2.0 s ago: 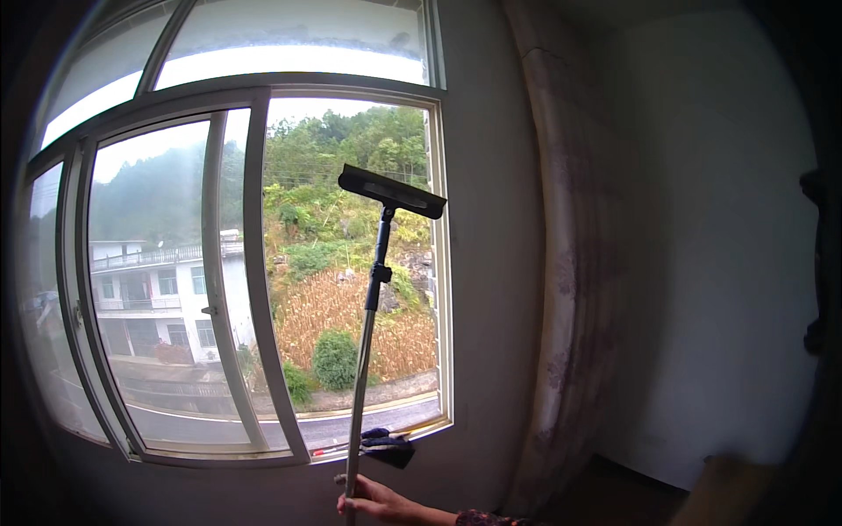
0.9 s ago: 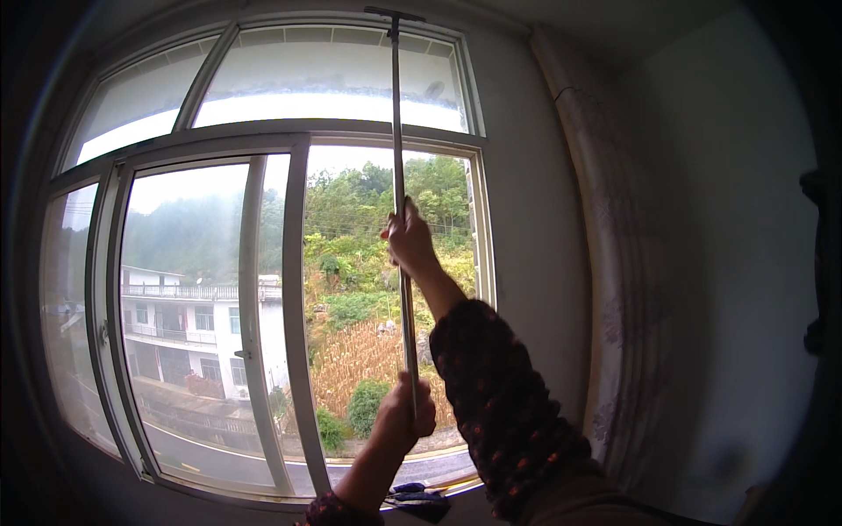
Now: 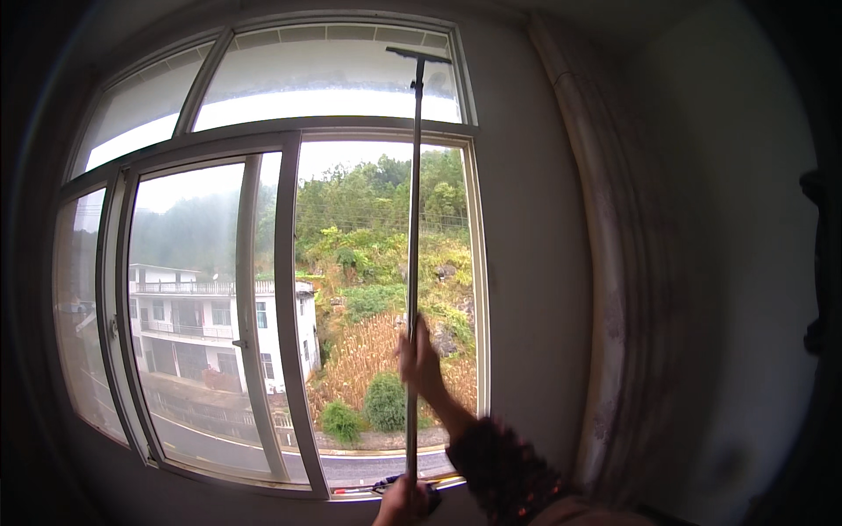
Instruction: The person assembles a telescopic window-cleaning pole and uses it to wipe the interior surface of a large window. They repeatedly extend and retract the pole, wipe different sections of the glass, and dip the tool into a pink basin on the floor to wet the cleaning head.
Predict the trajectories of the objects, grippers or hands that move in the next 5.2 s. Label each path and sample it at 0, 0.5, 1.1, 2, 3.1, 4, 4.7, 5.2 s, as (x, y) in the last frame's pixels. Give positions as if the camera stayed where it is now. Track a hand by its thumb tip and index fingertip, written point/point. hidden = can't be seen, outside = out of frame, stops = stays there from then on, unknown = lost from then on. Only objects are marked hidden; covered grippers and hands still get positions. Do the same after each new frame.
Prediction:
telescopic window squeegee pole with black head: (414, 263) (303, 219) (208, 199) (160, 304) (225, 253) (286, 302) (174, 261) (130, 305)
left hand: (398, 472)/(416, 494) (288, 417)/(314, 443) (181, 381)/(208, 405) (172, 517)/outside (186, 522)/outside outside (149, 482)/(161, 492) (165, 525)/outside
right hand: (399, 336)/(417, 312) (299, 254)/(316, 230) (206, 223)/(225, 203) (150, 392)/(168, 354) (216, 259)/(232, 248) (258, 377)/(279, 342) (173, 263)/(176, 260) (127, 331)/(143, 309)

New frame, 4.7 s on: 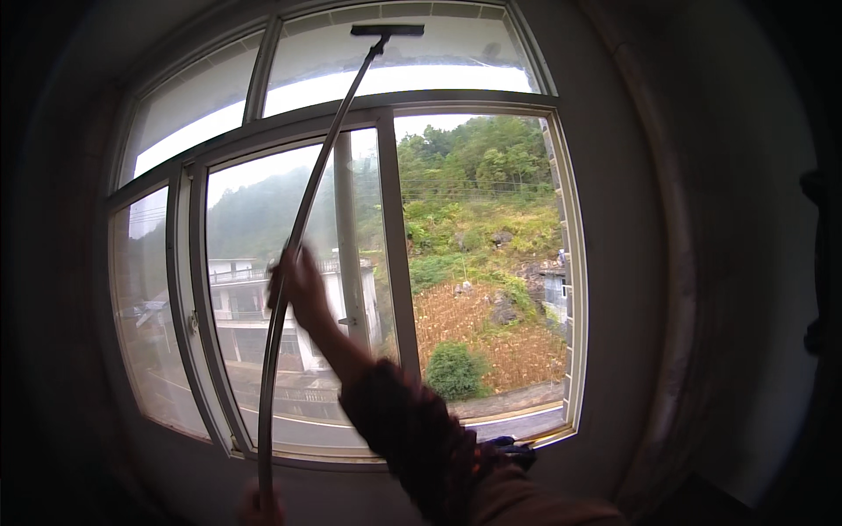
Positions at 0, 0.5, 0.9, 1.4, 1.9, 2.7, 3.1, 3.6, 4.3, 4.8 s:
telescopic window squeegee pole with black head: (293, 243) (232, 297) (219, 302) (244, 304) (223, 268) (214, 314) (365, 290) (288, 290) (212, 312) (346, 297)
left hand: (269, 483)/(280, 491) (281, 525)/(299, 525) outside outside (261, 508)/(273, 517) outside (313, 506)/(305, 506) (317, 524)/(310, 524) outside (326, 508)/(336, 520)
right hand: (288, 246)/(287, 243) (228, 325)/(243, 300) (215, 335)/(206, 323) (236, 353)/(230, 343) (218, 270)/(219, 275) (213, 354)/(207, 344) (363, 301)/(348, 290) (288, 311)/(279, 324) (212, 336)/(204, 338) (330, 368)/(324, 369)

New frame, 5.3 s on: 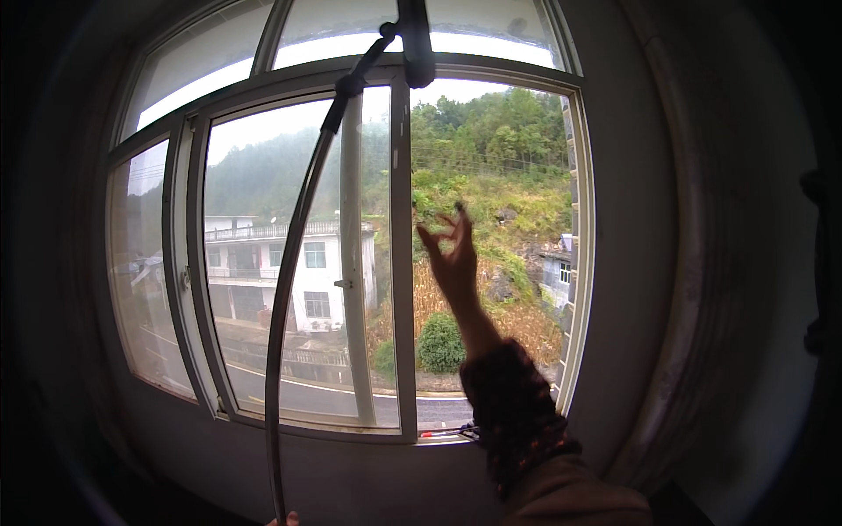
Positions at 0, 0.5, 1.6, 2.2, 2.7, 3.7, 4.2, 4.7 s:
telescopic window squeegee pole with black head: (286, 276) (366, 298) (345, 255) (217, 274) (207, 172) (335, 159) (389, 157) (468, 203)
left hand: (291, 518)/(294, 520) outside (302, 473)/(294, 487) outside (159, 341)/(179, 386) (285, 361)/(315, 386) (357, 338)/(381, 347) (383, 412)/(394, 418)
right hand: (414, 237)/(452, 212) (495, 152)/(504, 140) (402, 308)/(401, 284) (198, 302)/(207, 287) (201, 164)/(209, 166) (323, 168)/(324, 173) (376, 150)/(377, 159) (436, 225)/(431, 232)

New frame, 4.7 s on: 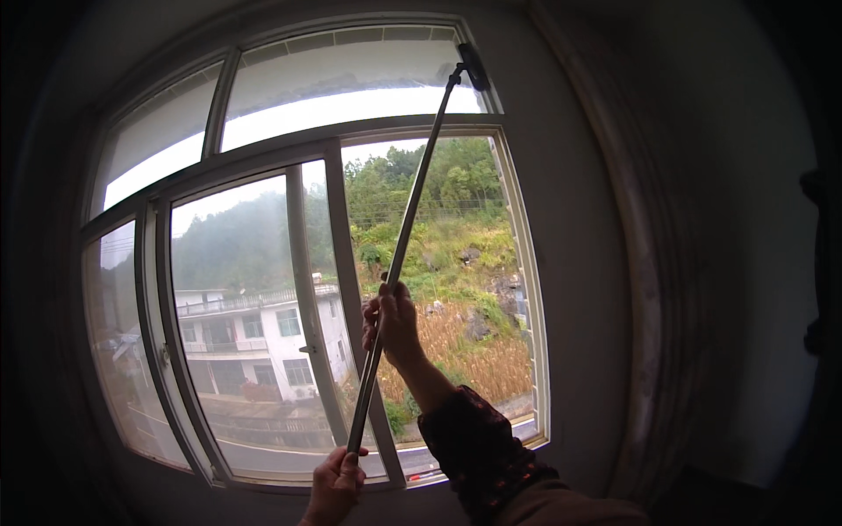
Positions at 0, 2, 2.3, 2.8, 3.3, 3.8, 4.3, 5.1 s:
telescopic window squeegee pole with black head: (397, 263) (389, 200) (351, 217) (311, 305) (273, 251) (240, 297) (261, 294) (240, 285)
left hand: (354, 456)/(367, 460) (354, 361)/(352, 346) (294, 386)/(301, 379) (223, 498)/(238, 496) (207, 438)/(223, 450) (172, 498)/(194, 508) (167, 465)/(185, 486) (143, 455)/(160, 474)
right hand: (373, 287)/(371, 293) (376, 199)/(375, 208) (336, 218)/(336, 228) (261, 362)/(265, 351) (253, 248)/(274, 232) (204, 308)/(222, 287) (230, 299)/(244, 285) (206, 287)/(220, 277)

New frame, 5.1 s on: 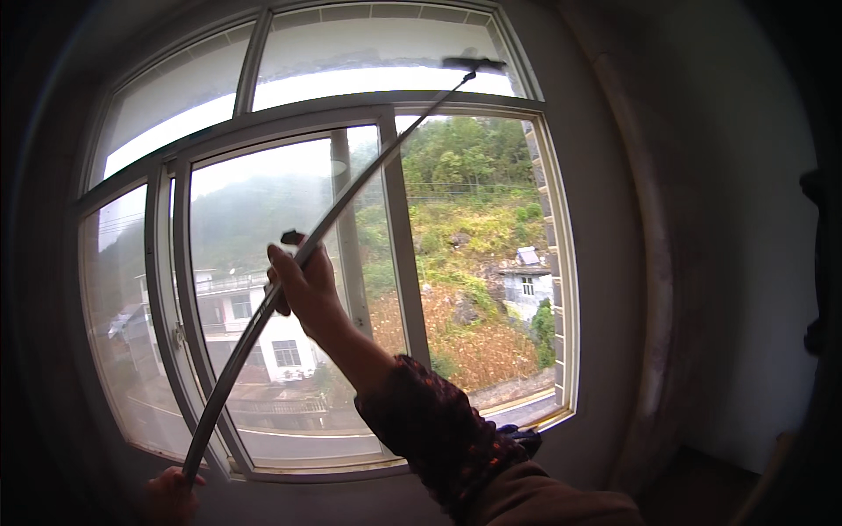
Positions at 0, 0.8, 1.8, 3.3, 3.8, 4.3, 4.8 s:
telescopic window squeegee pole with black head: (308, 247) (329, 299) (409, 317) (447, 313) (379, 433) (369, 398) (284, 321)
left hand: (172, 465)/(194, 485) outside outside (302, 459)/(243, 436) (196, 412)/(155, 354) (176, 432)/(113, 386) outside
right hand: (269, 248)/(281, 238) (298, 364)/(297, 339) (386, 373)/(384, 352) (507, 470)/(505, 474) (535, 514)/(539, 515) (514, 519)/(514, 520) (273, 337)/(241, 350)

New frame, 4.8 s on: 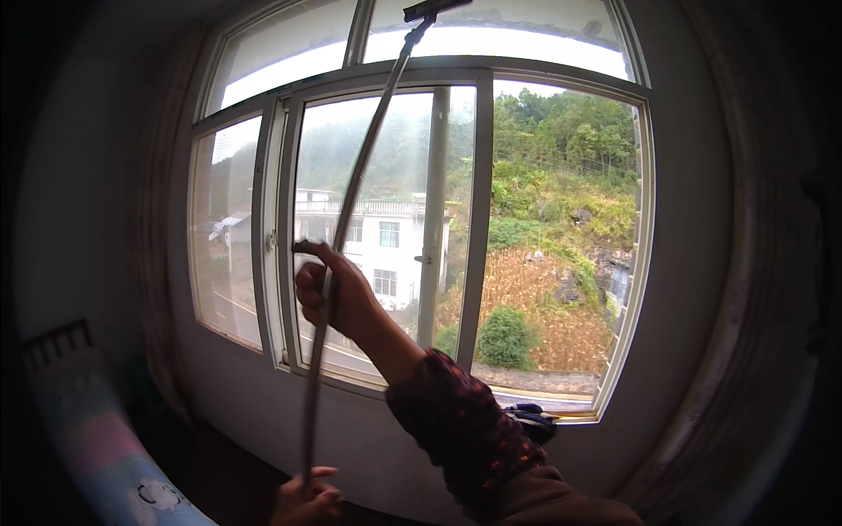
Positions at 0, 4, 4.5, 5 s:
telescopic window squeegee pole with black head: (341, 237) (267, 22) (232, 90) (363, 121)
right hand: (324, 244)/(300, 249) (284, 38)/(303, 2) (168, 128)/(170, 109) (363, 94)/(355, 86)

